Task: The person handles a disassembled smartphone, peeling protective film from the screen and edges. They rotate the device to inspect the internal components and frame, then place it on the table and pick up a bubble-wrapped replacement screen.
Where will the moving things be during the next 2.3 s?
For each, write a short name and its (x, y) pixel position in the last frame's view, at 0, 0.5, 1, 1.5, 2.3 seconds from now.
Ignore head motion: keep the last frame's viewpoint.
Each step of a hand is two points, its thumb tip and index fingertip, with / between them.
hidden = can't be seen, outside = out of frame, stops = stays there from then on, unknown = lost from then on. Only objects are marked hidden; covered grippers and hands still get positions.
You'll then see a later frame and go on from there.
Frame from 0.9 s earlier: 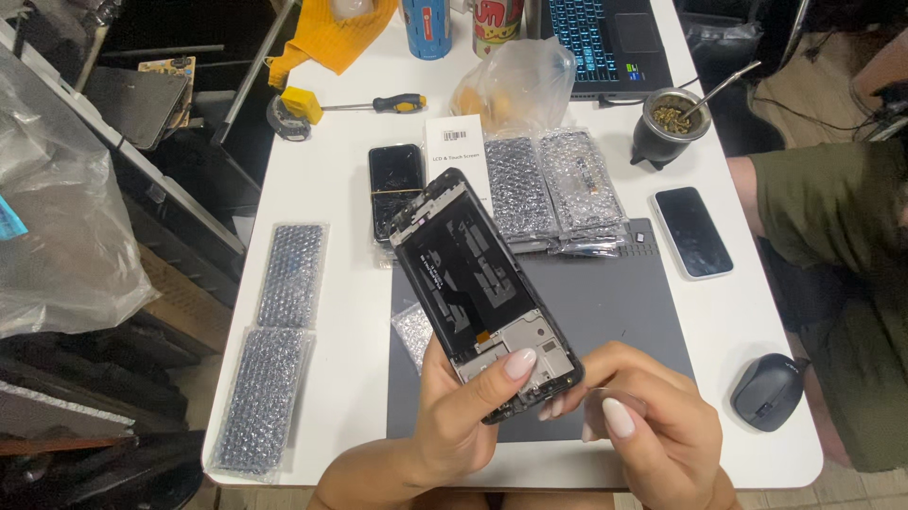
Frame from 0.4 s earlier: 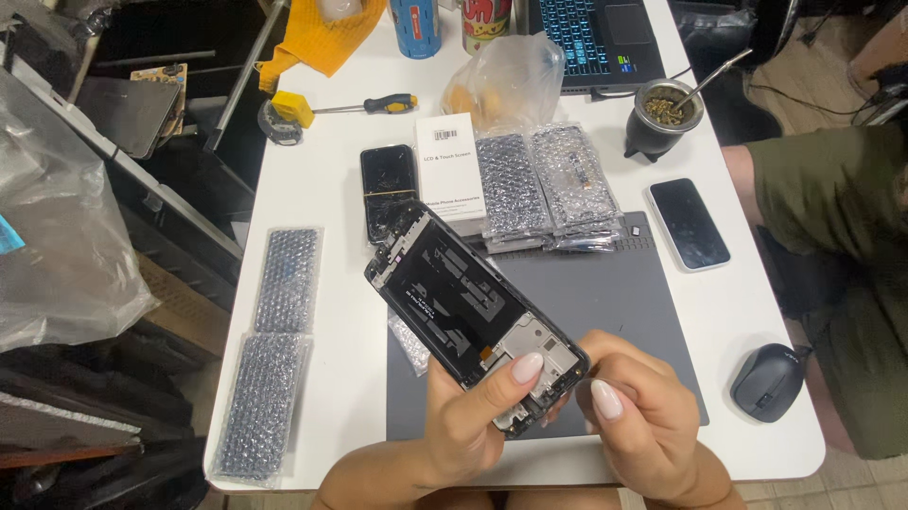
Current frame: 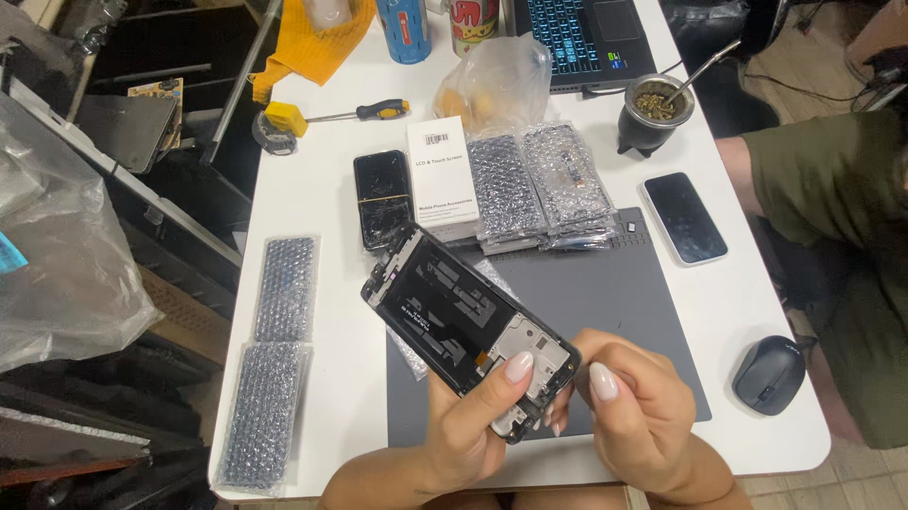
disassembled smartphone screen assembly: (470, 331) (475, 332) (471, 327) (440, 343) (448, 326)
left hand: (529, 361)/(545, 393) (532, 353)/(557, 387) (524, 345)/(543, 377) (529, 354)/(543, 360) (527, 346)/(541, 369)
right hand: (596, 373)/(570, 407) (597, 355)/(591, 404) (587, 358)/(585, 408) (581, 348)/(565, 386) (581, 354)/(570, 398)

